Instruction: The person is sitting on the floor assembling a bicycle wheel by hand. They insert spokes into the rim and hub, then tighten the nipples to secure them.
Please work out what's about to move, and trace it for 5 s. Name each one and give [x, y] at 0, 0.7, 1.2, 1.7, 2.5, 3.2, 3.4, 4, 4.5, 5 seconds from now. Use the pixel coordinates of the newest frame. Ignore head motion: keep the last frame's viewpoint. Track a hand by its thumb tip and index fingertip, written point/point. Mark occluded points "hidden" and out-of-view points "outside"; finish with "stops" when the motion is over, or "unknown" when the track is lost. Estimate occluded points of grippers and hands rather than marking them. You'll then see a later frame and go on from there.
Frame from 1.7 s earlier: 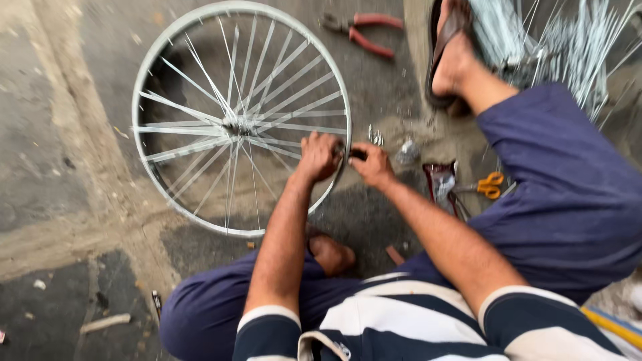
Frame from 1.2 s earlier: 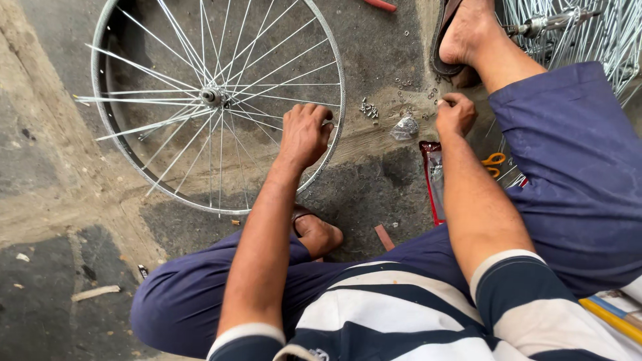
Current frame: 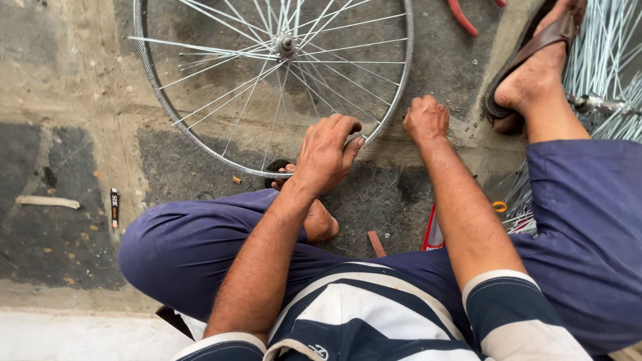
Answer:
silver spoked bicycle wheel: [278, 45] [264, 49] [284, 33] [287, 46] [295, 26] [274, 31] [275, 30] [284, 23] [284, 26] [282, 29]
left hand: [364, 141]/[358, 130] [352, 145]/[346, 132] [372, 115]/[369, 98] [385, 103]/[385, 98] [382, 114]/[380, 97] [362, 100]/[357, 101] [352, 92]/[355, 88] [364, 114]/[356, 113] [371, 105]/[365, 99] [371, 103]/[367, 100]
right hand: [411, 109]/[415, 108] [419, 109]/[419, 110] [389, 99]/[387, 101] [394, 100]/[394, 99] [398, 113]/[401, 102] [369, 136]/[371, 131] [370, 136]/[371, 133] [387, 116]/[393, 112] [385, 120]/[396, 115] [378, 121]/[387, 116]

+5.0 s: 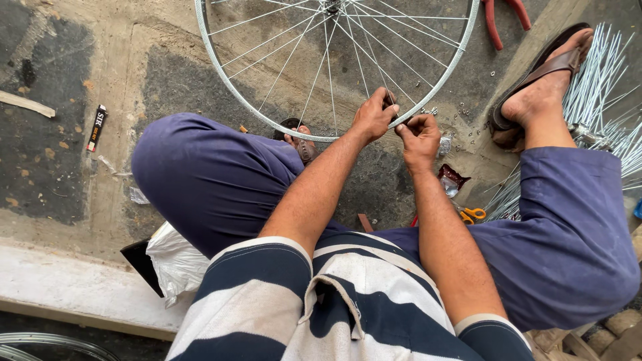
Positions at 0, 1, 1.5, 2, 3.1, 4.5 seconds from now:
left hand: [396, 106]/[391, 102] [400, 103]/[395, 100] [401, 102]/[396, 101] [401, 104]/[397, 102] [404, 107]/[391, 91] [399, 117]/[400, 114]

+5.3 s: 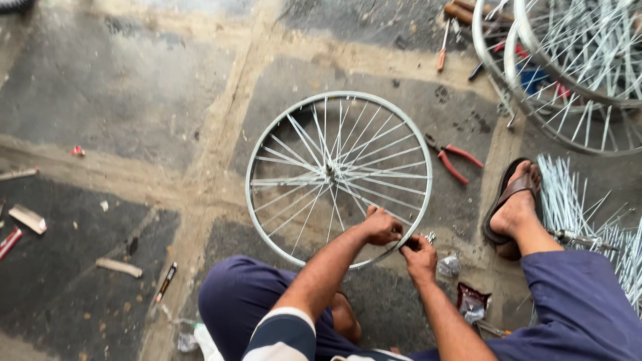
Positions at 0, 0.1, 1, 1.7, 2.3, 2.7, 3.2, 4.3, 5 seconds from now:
silver spoked bicycle wheel: [336, 178] [335, 178] [336, 175] [335, 179] [339, 176] [338, 177] [336, 177] [347, 185] [343, 185]
left hand: [401, 240]/[398, 237] [401, 235]/[397, 234] [400, 240]/[398, 236] [353, 178]/[361, 174] [340, 207]/[333, 204] [322, 215]/[315, 189] [330, 209]/[327, 213] [396, 255]/[392, 254] [398, 251]/[396, 249]
right hand: [401, 246]/[404, 239] [399, 244]/[402, 238] [401, 245]/[406, 239] [402, 245]/[409, 240] [404, 239]/[408, 239] [404, 240]/[409, 240] [398, 246]/[408, 239] [427, 248]/[428, 242] [466, 255]/[469, 252]

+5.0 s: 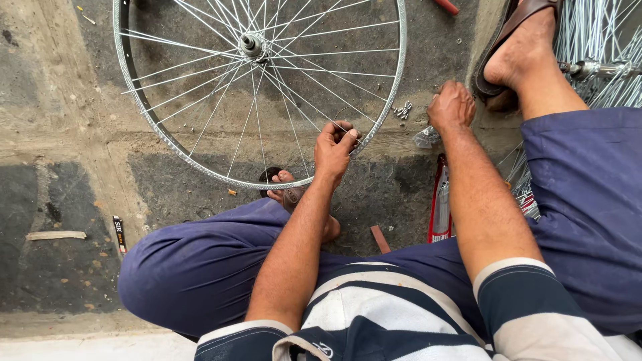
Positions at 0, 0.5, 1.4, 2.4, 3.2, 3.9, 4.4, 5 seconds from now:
silver spoked bicycle wheel: [257, 46] [256, 50] [253, 42] [266, 63] [268, 68] [271, 61] [262, 36] [265, 37]
right hand: [440, 101]/[445, 96] [410, 104]/[414, 103] [408, 102]/[408, 105] [375, 145]/[375, 138] [371, 139]/[379, 133] [371, 137]/[374, 132] [368, 137]/[370, 131] [366, 140]/[368, 133]

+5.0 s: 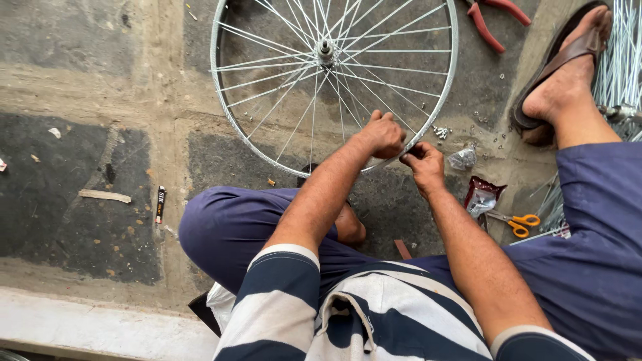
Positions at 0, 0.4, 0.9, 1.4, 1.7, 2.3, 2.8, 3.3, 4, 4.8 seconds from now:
silver spoked bicycle wheel: [331, 54] [330, 54] [330, 59] [330, 59] [328, 56] [326, 57] [328, 53] [330, 54] [323, 49] [310, 68]
left hand: [400, 145]/[394, 149] [398, 142]/[392, 149] [401, 139]/[392, 149] [401, 141]/[394, 147] [400, 139]/[396, 147] [404, 141]/[396, 148] [406, 140]/[401, 141] [411, 130]/[413, 127] [414, 130]/[409, 125] [394, 118]/[399, 115]
right hand: [403, 155]/[406, 149] [403, 158]/[405, 150] [411, 162]/[408, 147] [410, 160]/[409, 148] [411, 160]/[409, 148] [409, 155]/[409, 148] [408, 152]/[409, 146] [489, 140]/[493, 140] [488, 135]/[492, 135] [404, 122]/[404, 119]

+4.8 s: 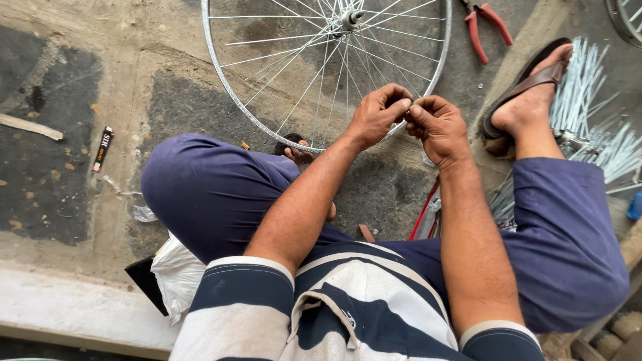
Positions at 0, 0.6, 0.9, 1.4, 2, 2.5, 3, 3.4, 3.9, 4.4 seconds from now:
silver spoked bicycle wheel: [333, 26] [329, 31] [331, 27] [329, 31] [337, 35] [338, 41] [336, 44] stops
left hand: [408, 101]/[411, 100] [404, 113]/[409, 107] [399, 119]/[401, 110] [371, 109]/[360, 103] [372, 107]/[364, 106] [368, 128]/[360, 120] [389, 125]/[379, 122] [397, 122]/[387, 120] stops
right hand: [417, 107]/[416, 105] [411, 116]/[411, 112] [411, 125]/[415, 120] [394, 142]/[396, 138] [403, 132]/[405, 127] [409, 133]/[411, 128] [395, 149]/[405, 144] [399, 143]/[410, 144] [398, 142]/[410, 142] [400, 138]/[404, 134]

